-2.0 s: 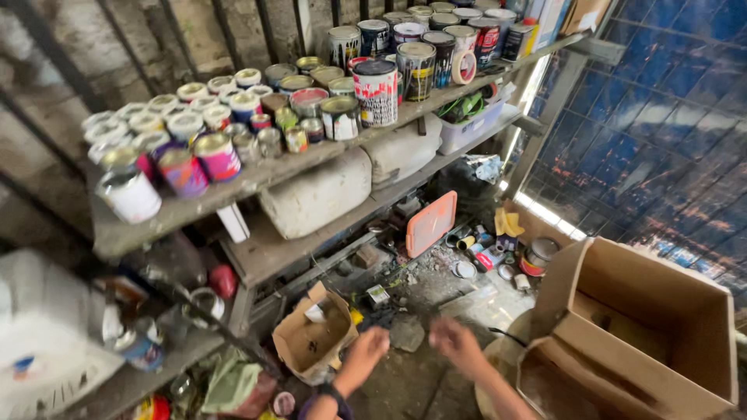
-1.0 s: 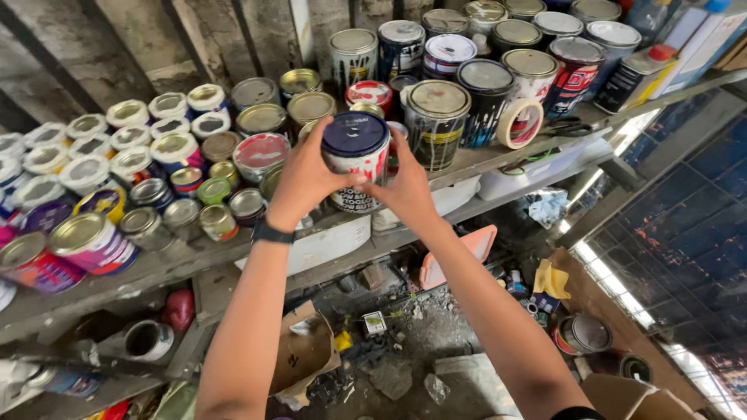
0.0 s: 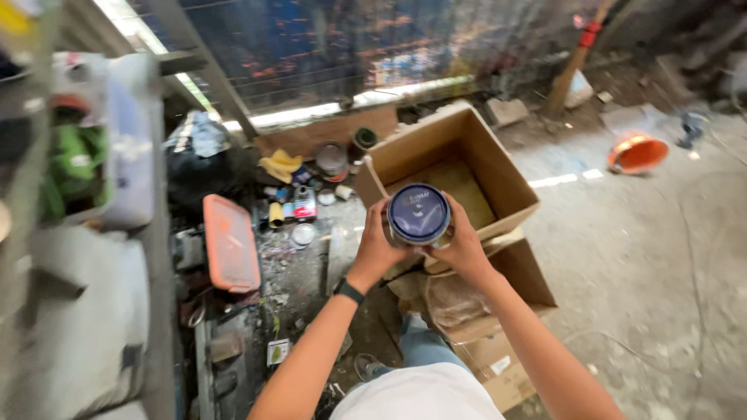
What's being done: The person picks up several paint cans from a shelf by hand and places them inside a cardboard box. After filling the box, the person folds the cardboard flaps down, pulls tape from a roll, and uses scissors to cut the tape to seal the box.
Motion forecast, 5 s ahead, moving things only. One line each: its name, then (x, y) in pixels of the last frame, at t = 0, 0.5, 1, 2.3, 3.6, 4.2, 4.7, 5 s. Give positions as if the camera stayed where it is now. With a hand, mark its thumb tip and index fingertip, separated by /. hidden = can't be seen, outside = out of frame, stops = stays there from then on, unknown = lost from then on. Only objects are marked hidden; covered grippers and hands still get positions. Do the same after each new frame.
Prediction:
white and red paint can with navy lid: (418, 216) (415, 180) (386, 202) (408, 186) stops
dark and yellow paint can with stained cream lid: outside outside outside outside outside (331, 177) (471, 154) (454, 158)
left hand: (418, 247)/(386, 196) (412, 197)/(395, 157) (380, 205)/(370, 190) (335, 266)/(323, 248) unknown
right hand: (420, 249)/(441, 192) (416, 195)/(429, 156) (391, 210)/(397, 182) (358, 232)/(354, 210) outside (342, 207)/(347, 129) (465, 173)/(494, 137) (450, 175)/(474, 142)

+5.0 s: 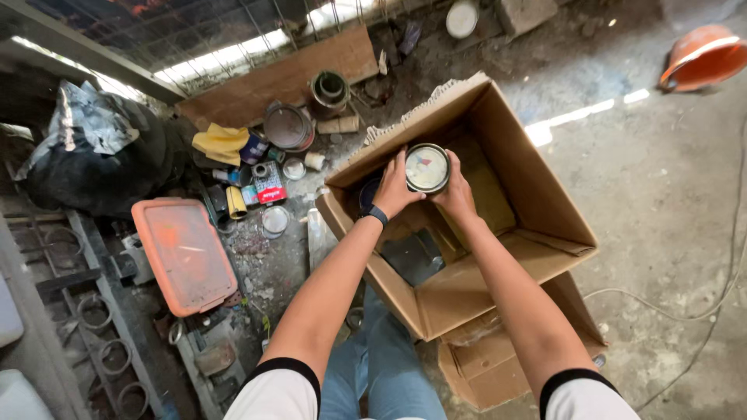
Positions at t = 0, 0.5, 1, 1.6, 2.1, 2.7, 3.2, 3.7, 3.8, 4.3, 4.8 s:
black paint can with dusty grey lid: outside outside outside outside outside outside outside (433, 199) (486, 200) (489, 181) (463, 169)
left hand: (425, 196)/(406, 148) (412, 196)/(409, 176) (393, 239)/(385, 214) outside outside outside unknown
right hand: (423, 192)/(450, 150) (425, 202)/(442, 164) (414, 217)/(422, 185) outside outside outside unknown

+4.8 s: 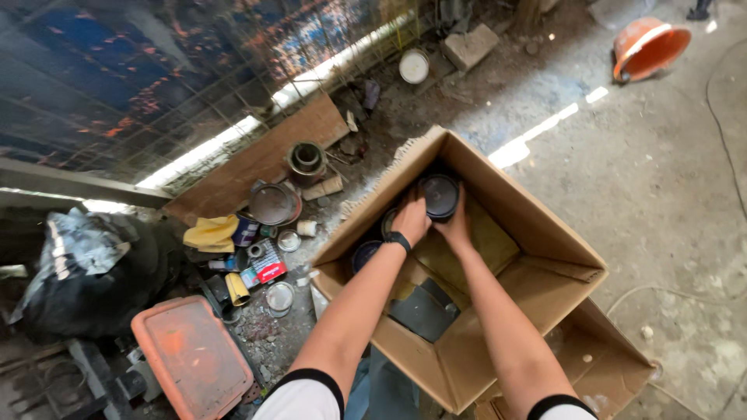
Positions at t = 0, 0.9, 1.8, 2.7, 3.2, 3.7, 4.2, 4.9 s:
black paint can with dusty grey lid: (438, 196) hidden hidden (428, 176) stops
white and red paint can with gold lid: outside outside outside (164, 390) (414, 274) (413, 279) (407, 282) (388, 284)
left hand: (427, 214)/(423, 185) outside unknown
right hand: (428, 217)/(461, 183) outside unknown

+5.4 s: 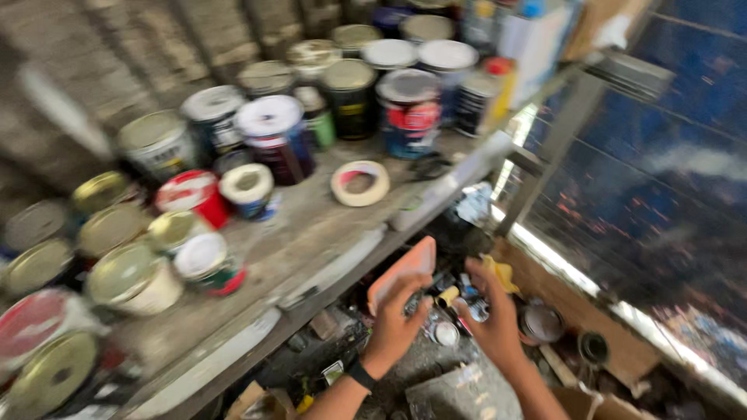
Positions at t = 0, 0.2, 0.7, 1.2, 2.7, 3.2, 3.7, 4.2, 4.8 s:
red and blue paint can with grey lid: (410, 112) (410, 112) (387, 94) (448, 41) outside outside outside stops
dark paint can with blue-spotted white lid: (275, 138) (275, 138) (275, 138) (275, 138) (275, 138) (275, 138) (275, 138) (275, 138) (215, 109)
left hand: (432, 301)/(431, 279) (358, 191)/(340, 170) (387, 114)/(359, 76) (447, 91)/(406, 19) outside outside (605, 394)/(610, 356) (404, 225)/(381, 185) (224, 128)/(155, 80)
right hand: (454, 302)/(471, 265) (390, 180)/(423, 130) (380, 112)/(416, 62) (440, 93)/(504, 15) outside outside (622, 397)/(675, 385) (431, 216)/(463, 166) (225, 126)/(227, 78)

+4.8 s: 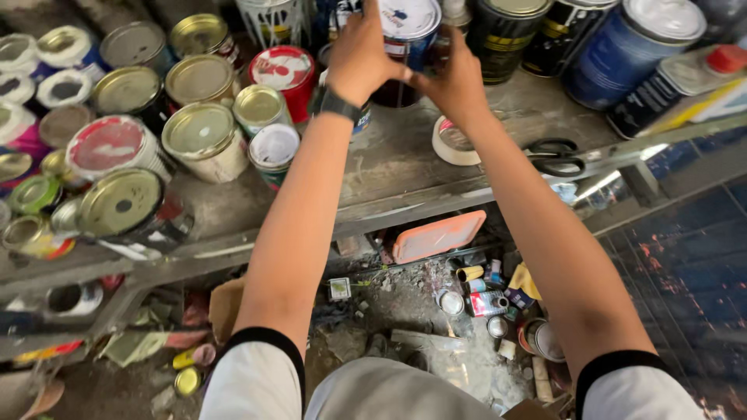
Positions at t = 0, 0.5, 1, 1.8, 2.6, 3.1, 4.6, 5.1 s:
dark paint can with blue-spotted white lid: (403, 49) (404, 58) (591, 130) outside outside outside hidden hidden
black paint can with gold lid: (504, 35) (504, 35) (504, 35) (504, 35) (504, 35) (504, 35) (504, 35) outside
left hand: (405, 75)/outside (409, 48)/(398, 46) (686, 192)/(658, 85) outside outside outside (564, 30)/outside (569, 19)/outside

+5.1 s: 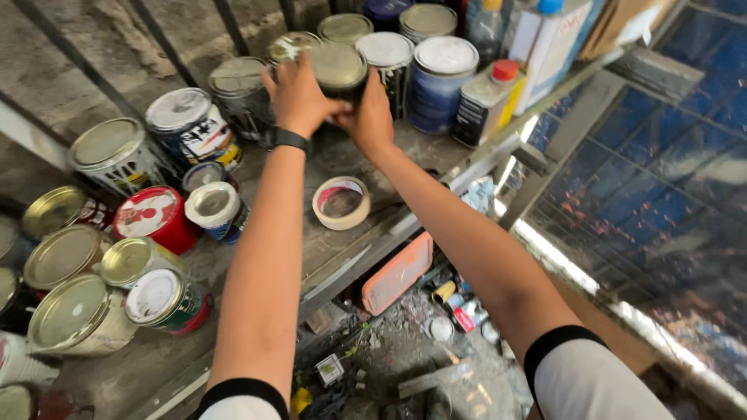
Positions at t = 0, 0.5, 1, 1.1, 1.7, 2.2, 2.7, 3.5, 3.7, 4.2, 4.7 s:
black paint can with gold lid: (335, 82) (607, 210) outside outside outside outside outside outside outside outside hidden
left hand: (349, 107)/(302, 40) (596, 277)/(589, 171) outside outside outside outside outside outside outside outside outside
right hand: (330, 116)/(370, 63) (594, 258)/(689, 217) outside outside outside outside outside outside outside outside outside

